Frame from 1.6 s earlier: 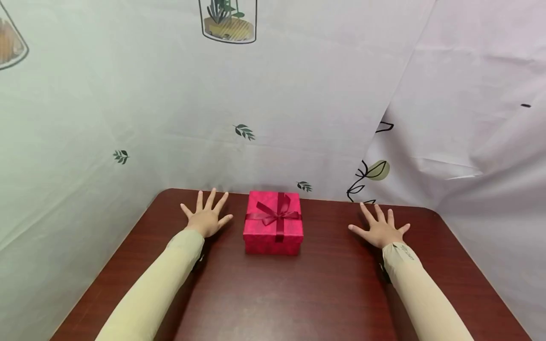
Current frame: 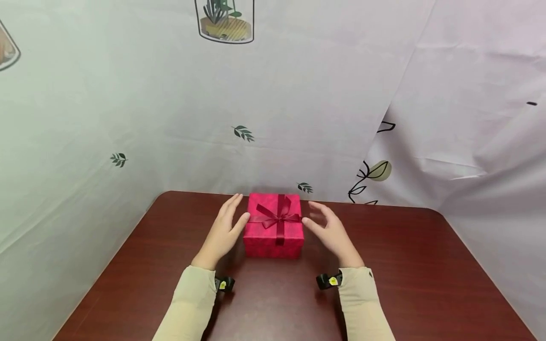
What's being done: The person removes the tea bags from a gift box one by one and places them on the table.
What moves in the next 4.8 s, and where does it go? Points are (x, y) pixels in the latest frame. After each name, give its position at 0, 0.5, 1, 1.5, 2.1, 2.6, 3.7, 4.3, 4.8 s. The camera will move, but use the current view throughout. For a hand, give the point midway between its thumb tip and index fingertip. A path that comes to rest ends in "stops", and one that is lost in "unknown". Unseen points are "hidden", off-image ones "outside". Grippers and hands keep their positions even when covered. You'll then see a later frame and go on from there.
red gift box lid with bow: (274, 219) (274, 219) (274, 219) (274, 218) (275, 215) (275, 210) (246, 204) (218, 205) (205, 210)
left hand: (240, 206) (243, 215) (244, 217) (243, 217) (244, 215) (242, 210) (209, 197) (180, 197) (165, 203)
right hand: (304, 214) (297, 221) (296, 220) (298, 218) (300, 217) (301, 212) (272, 216) (238, 220) (219, 224)

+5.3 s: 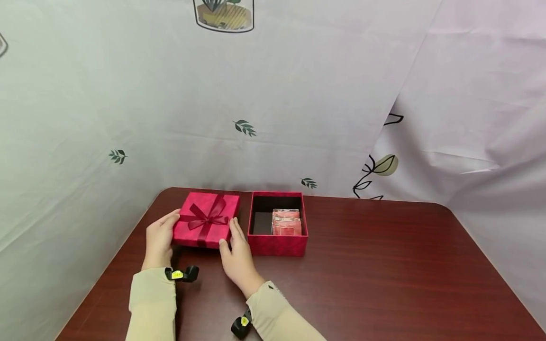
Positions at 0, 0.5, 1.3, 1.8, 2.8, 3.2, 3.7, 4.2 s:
left hand: (170, 212) (180, 218) (181, 221) (179, 209) (227, 206) (259, 214) (275, 217) (279, 221)
right hand: (219, 230) (226, 231) (225, 232) (214, 236) (293, 209) (303, 209) (300, 212) unknown

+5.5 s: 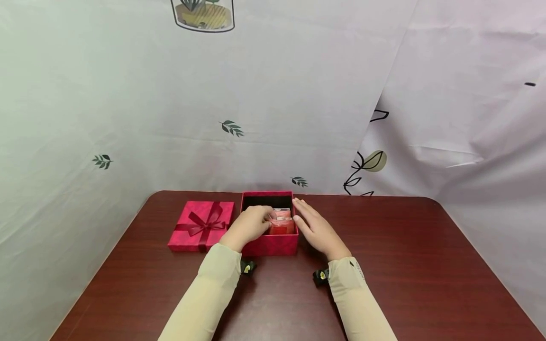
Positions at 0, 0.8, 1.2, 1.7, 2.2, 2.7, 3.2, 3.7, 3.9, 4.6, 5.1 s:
red and black tea bag: (281, 228) (272, 218) (267, 213) (272, 225) (278, 258) (288, 280) (299, 285) (307, 284) stops
left hand: (270, 224) (258, 208) (250, 205) (253, 215) (262, 247) (274, 265) (286, 272) (292, 272) (293, 271) (291, 265) (292, 256)

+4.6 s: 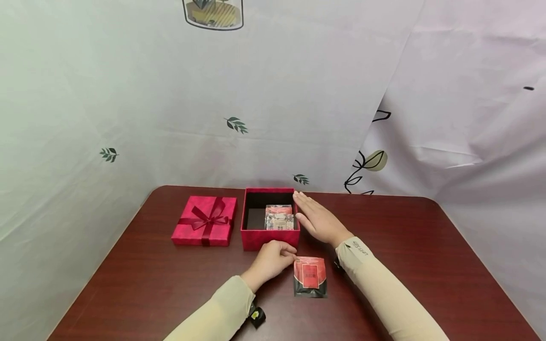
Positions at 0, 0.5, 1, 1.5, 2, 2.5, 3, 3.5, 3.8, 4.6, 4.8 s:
beige floral and black tea bag: (280, 223) (280, 223) (280, 223) (280, 223) (280, 223) (280, 223) (282, 222) (282, 221) (280, 219) (279, 211) (278, 209)
left hand: (293, 260) (294, 251) (274, 215) (271, 204) (268, 207) (268, 211) (268, 220) (269, 218) (272, 214) (269, 200) (268, 198)

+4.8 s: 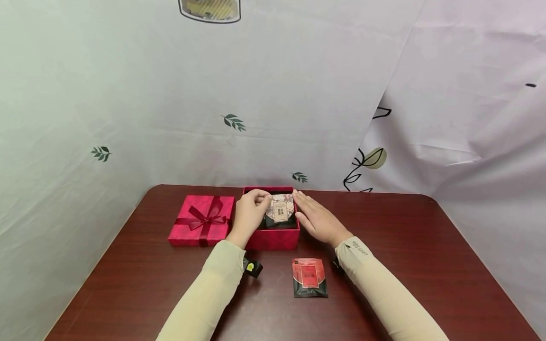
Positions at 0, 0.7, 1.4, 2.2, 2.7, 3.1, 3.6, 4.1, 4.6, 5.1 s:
beige floral and black tea bag: (280, 211) (274, 211) (278, 249) (277, 272) (277, 276) (278, 277) (280, 283) stops
left hand: (267, 198) (257, 197) (262, 234) (263, 258) (263, 261) (264, 263) (264, 265) (266, 259) (269, 228) (267, 207)

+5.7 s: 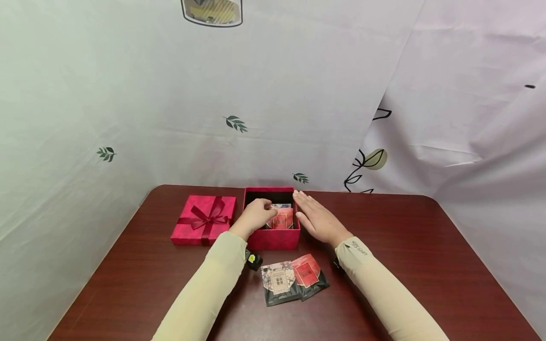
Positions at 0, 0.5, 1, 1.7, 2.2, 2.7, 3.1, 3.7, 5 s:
red and black tea bag: (282, 220) (282, 220) (282, 220) (282, 220) (279, 218) (278, 213) (270, 207) (260, 225) (245, 276)
left hand: (270, 207) (269, 206) (272, 210) (272, 218) (272, 206) (269, 200) (260, 192) (250, 209) (236, 261)

